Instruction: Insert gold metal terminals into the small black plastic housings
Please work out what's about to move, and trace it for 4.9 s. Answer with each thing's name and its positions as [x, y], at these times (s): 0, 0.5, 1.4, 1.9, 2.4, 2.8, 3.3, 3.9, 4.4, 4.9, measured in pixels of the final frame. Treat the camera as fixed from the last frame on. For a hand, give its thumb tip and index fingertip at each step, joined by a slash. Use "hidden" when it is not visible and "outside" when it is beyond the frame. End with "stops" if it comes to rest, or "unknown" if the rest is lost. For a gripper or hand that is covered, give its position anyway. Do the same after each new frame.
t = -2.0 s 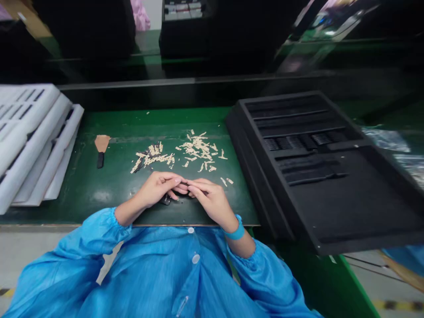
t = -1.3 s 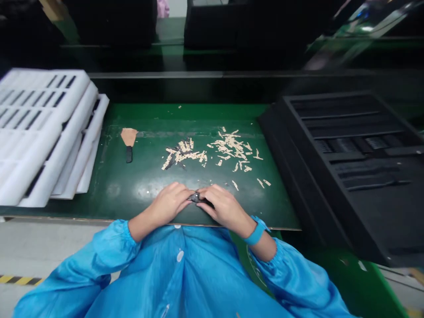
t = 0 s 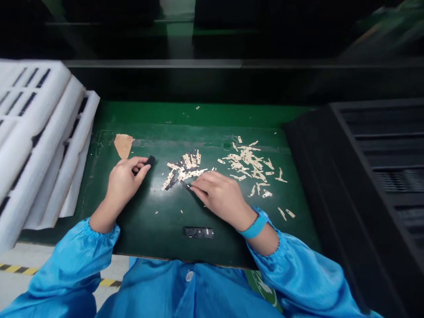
small gold terminal strip: [186, 185] [186, 184] [192, 178] [224, 166] [221, 169] [222, 169] [221, 170] [222, 172] [223, 172] [218, 159]
left hand: [149, 168]/[148, 164] [182, 184]/[179, 186] [196, 185]/[186, 192] [229, 169]/[223, 167] [221, 170]/[220, 172] [221, 170]/[220, 172] [221, 167]/[218, 171] [219, 172]/[218, 175] [219, 172]/[220, 175] [224, 164]/[215, 162]
right hand: [191, 189]/[192, 190] [192, 190]/[194, 195] [198, 189]/[192, 186] [228, 164]/[219, 158] [226, 170]/[219, 168] [228, 167]/[221, 169] [229, 168]/[221, 166] [232, 168]/[226, 177] [231, 170]/[225, 174] [254, 159]/[244, 151]

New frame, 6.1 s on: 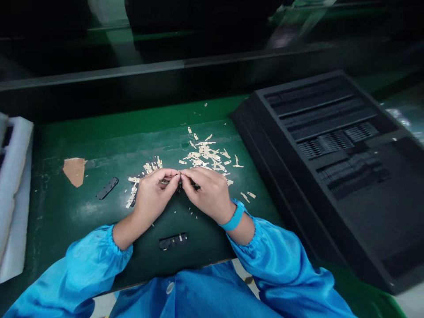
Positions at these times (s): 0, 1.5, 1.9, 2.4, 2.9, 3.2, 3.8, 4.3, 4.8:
flat black plastic housing: [107, 188] [107, 188] [105, 190] [165, 186] [169, 187] stops
left hand: [177, 177]/[179, 176] [181, 192]/[184, 190] [114, 191]/[109, 187] [168, 191]/[164, 188] [173, 193]/[172, 184] [173, 194]/[173, 185] [173, 195]/[173, 186] [174, 196]/[173, 186] [173, 192]/[172, 190]
right hand: [184, 176]/[180, 176] [180, 180]/[186, 186] [180, 178]/[182, 183] [181, 183]/[182, 189] [177, 186]/[179, 191] stops

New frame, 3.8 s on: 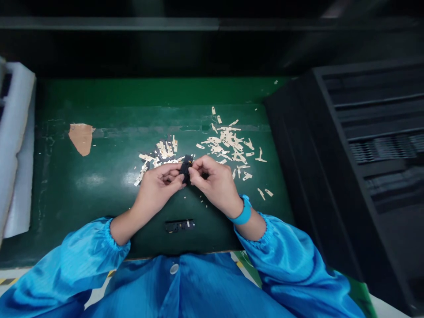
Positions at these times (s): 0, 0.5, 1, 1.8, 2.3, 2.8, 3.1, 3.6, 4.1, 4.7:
flat black plastic housing: [186, 170] [186, 169] [184, 168] [190, 168] [184, 171] [178, 173] [178, 175] [175, 174] [174, 174] [180, 179]
left hand: [186, 178]/[186, 168] [187, 180]/[187, 169] [188, 175]/[185, 173] [181, 173]/[175, 164] [181, 175]/[178, 167] [179, 177]/[181, 164] [180, 180]/[185, 166] [179, 176]/[181, 170] [177, 179]/[181, 167] [175, 180]/[183, 169]
right hand: [191, 170]/[194, 175] [191, 171]/[194, 175] [189, 170]/[192, 175] [189, 172]/[187, 172] [186, 172]/[181, 171] [187, 178]/[179, 174] [186, 180]/[177, 178] [188, 183]/[176, 181] [187, 182]/[177, 180] [186, 180]/[180, 181]

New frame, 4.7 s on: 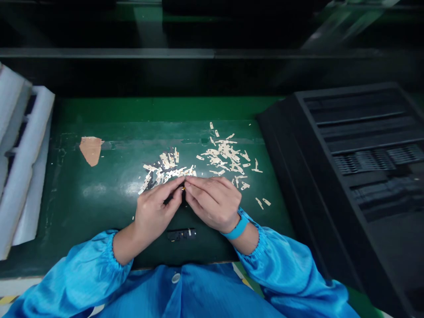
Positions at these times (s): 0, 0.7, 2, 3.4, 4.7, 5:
flat black plastic housing: [184, 188] [182, 188] [183, 179] [185, 182] [176, 183] [186, 186]
left hand: [178, 189]/[186, 179] [179, 188]/[184, 179] [179, 178]/[174, 171] [182, 182]/[175, 179] [183, 182]/[185, 175] [185, 191]/[190, 190]
right hand: [188, 189]/[183, 190] [187, 188]/[183, 186] [188, 180]/[194, 178] [189, 181]/[182, 179] [184, 184]/[184, 179] [181, 185]/[175, 176]

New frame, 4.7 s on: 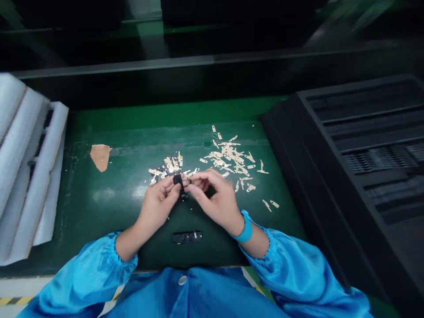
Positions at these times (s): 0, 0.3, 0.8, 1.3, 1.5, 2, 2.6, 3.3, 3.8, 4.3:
flat black plastic housing: [180, 185] [189, 189] [187, 189] [188, 190] [188, 190] [189, 188] [191, 189] [188, 189] [189, 192] [185, 188]
left hand: [186, 184]/[188, 178] [189, 194]/[194, 192] [188, 192]/[190, 197] [186, 194]/[186, 201] [186, 193]/[187, 201] [188, 192]/[188, 200] [187, 194]/[186, 200] [191, 192]/[197, 187] [192, 194]/[198, 186] [191, 189]/[193, 180]
right hand: [187, 187]/[187, 182] [184, 188]/[178, 179] [186, 186]/[177, 179] [188, 188]/[177, 182] [195, 188]/[179, 181] [187, 186]/[178, 179] [192, 187]/[179, 182] [187, 186]/[183, 180] [186, 190]/[186, 183] [187, 192]/[181, 174]

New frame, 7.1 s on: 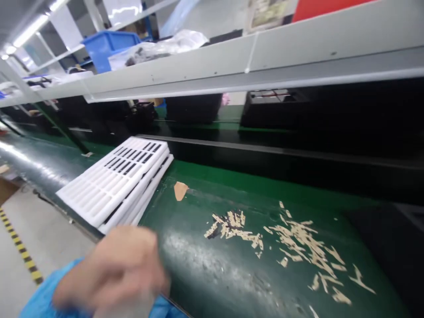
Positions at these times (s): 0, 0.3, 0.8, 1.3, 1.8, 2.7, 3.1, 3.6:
stack of black plastic housings: hidden hidden [130, 167] [137, 163] [194, 210] stops

